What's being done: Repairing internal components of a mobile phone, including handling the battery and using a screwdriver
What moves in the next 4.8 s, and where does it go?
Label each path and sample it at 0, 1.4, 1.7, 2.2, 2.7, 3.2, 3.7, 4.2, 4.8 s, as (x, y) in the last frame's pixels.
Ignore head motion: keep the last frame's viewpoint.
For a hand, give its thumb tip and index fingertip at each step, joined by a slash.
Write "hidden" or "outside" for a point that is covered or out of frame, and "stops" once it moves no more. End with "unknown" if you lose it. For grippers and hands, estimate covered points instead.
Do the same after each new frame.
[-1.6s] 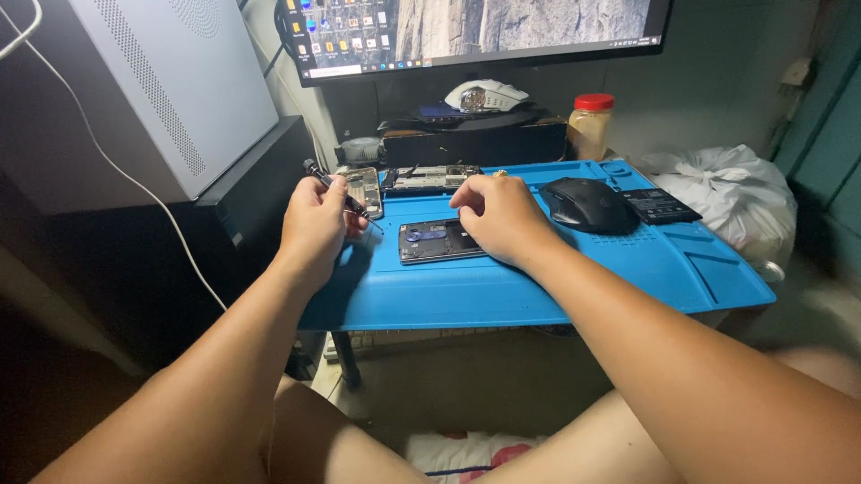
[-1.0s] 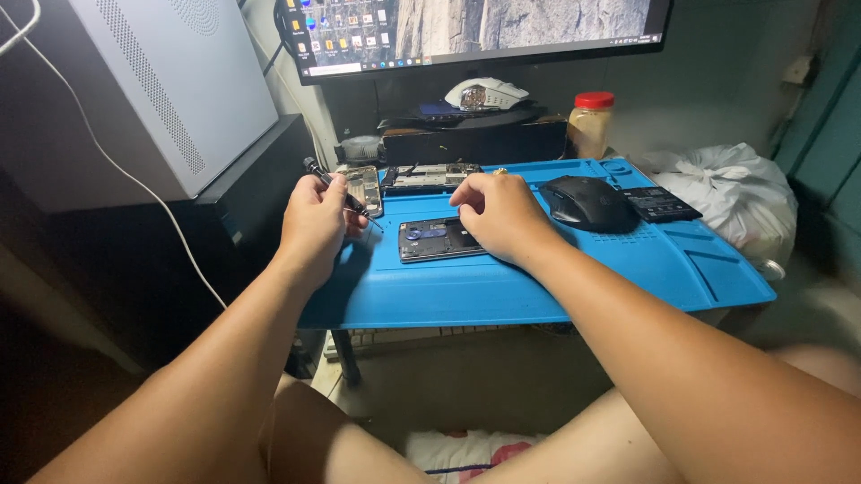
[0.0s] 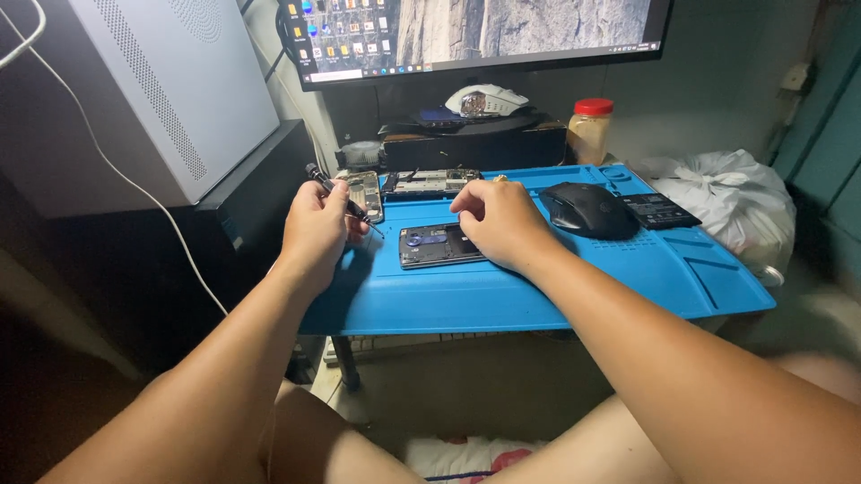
black precision screwdriver: (347, 203) (391, 204) (409, 196) (441, 188) stops
left hand: (343, 186)/(345, 191) (404, 207)/(361, 153) (419, 198)/(388, 142) (439, 194)/(448, 126) (442, 180)/(448, 131) (444, 173)/(434, 129) (439, 171)/(430, 130) (448, 174)/(438, 129) (438, 174)/(436, 129)

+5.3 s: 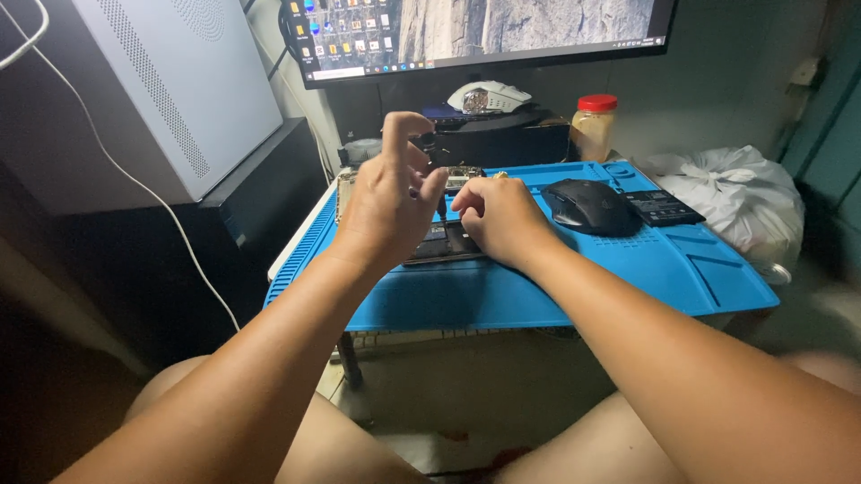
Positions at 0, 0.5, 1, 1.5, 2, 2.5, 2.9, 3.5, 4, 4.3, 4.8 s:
black precision screwdriver: (436, 186) (391, 172) (344, 188) (319, 189) (326, 194) stops
left hand: (437, 177)/(428, 129) (395, 163)/(367, 138) (363, 177)/(332, 173) (308, 166)/(299, 175) (321, 167)/(330, 179) stops
right hand: (470, 213)/(459, 213) (470, 213)/(455, 213) (471, 211)/(454, 211) (471, 211)/(454, 212) (471, 211)/(454, 212) (468, 212)/(453, 212) (451, 216)/(448, 215) (429, 261)/(429, 211) stops

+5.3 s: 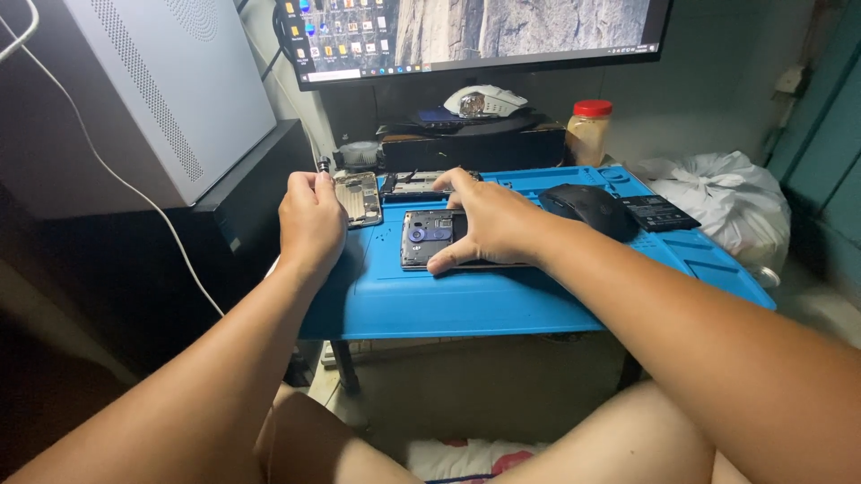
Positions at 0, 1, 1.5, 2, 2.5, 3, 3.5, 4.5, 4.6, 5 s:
black precision screwdriver: (327, 198) (326, 196) (326, 196) (333, 189) (379, 188) (384, 191) (408, 183) (414, 183) stops
black phone with back cover removed: (472, 239) (469, 221) (463, 237) stops
left hand: (320, 177)/(328, 186) (319, 177)/(329, 185) (319, 177)/(330, 185) (338, 186)/(316, 173) (398, 186)/(351, 139) (402, 194)/(357, 148) (413, 193)/(396, 130) (418, 168)/(407, 127) stops
right hand: (430, 270)/(438, 186) (489, 191)/(497, 182) (497, 224)/(525, 215) (471, 220)/(463, 211) (482, 216)/(462, 210) stops

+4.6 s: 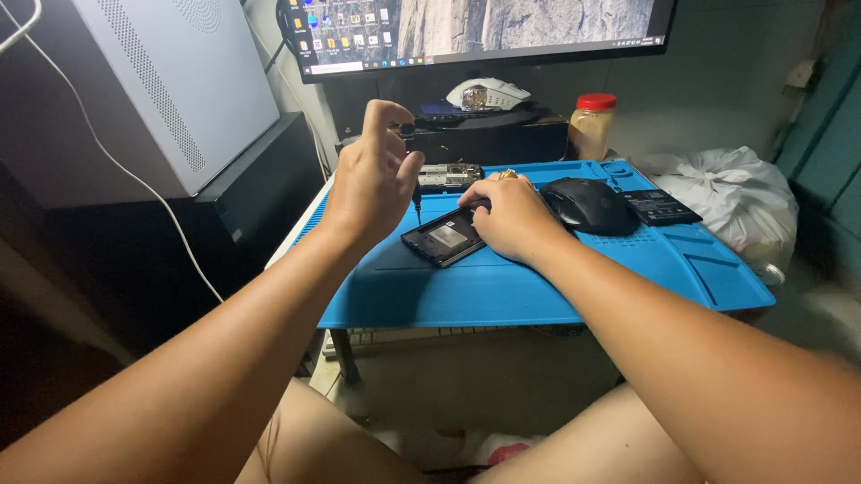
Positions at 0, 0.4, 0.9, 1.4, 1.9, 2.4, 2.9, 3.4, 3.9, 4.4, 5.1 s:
black precision screwdriver: (413, 175) (415, 175) (418, 173) (415, 174) (413, 173) (415, 174) (411, 177) (412, 177) (414, 175) (383, 175) (353, 180)
left hand: (416, 159)/(409, 118) (417, 159)/(411, 120) (414, 156)/(414, 117) (410, 154)/(406, 118) (408, 153)/(402, 116) (415, 158)/(410, 119) (409, 166)/(402, 122) (410, 165)/(405, 121) (417, 181)/(404, 122) (390, 164)/(371, 143) (366, 166)/(346, 160)

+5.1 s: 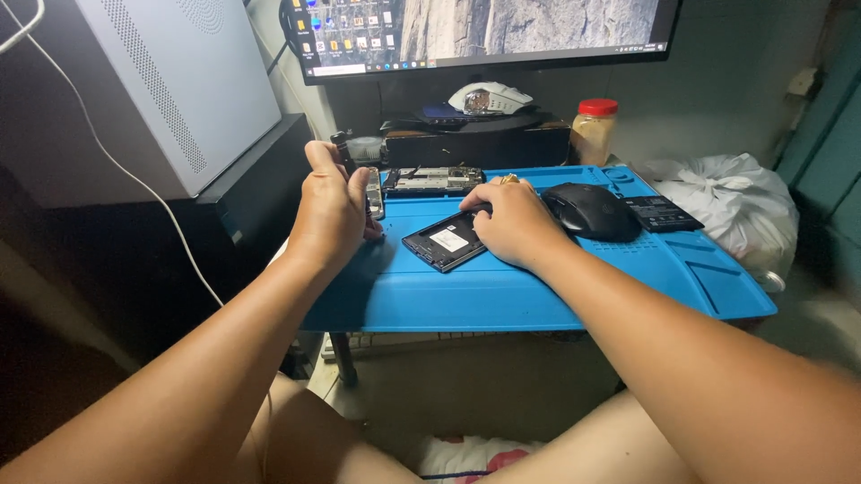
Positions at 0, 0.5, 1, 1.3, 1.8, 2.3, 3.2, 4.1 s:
black precision screwdriver: (355, 183) (360, 175) (371, 187) (366, 193) (367, 195) (369, 192) (400, 185) (400, 185)
left hand: (368, 170)/(348, 164) (361, 155)/(355, 152) (388, 179)/(341, 141) (375, 184)/(329, 150) (377, 187)/(337, 151) (381, 185)/(342, 144) (399, 171)/(396, 129) (399, 177)/(397, 130)

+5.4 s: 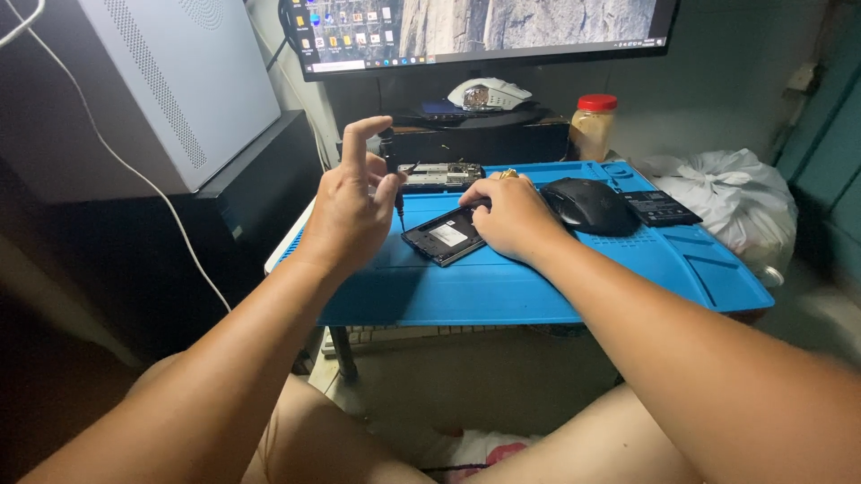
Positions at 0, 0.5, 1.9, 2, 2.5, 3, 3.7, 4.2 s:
black precision screwdriver: (394, 180) (394, 181) (346, 163) (348, 164) (364, 182) (369, 184) (397, 185) (412, 184)
left hand: (393, 179)/(386, 123) (393, 185)/(385, 122) (356, 155)/(343, 149) (356, 156)/(344, 146) (376, 189)/(374, 184) (393, 179)/(360, 160) (407, 188)/(384, 129) (413, 184)/(413, 120)

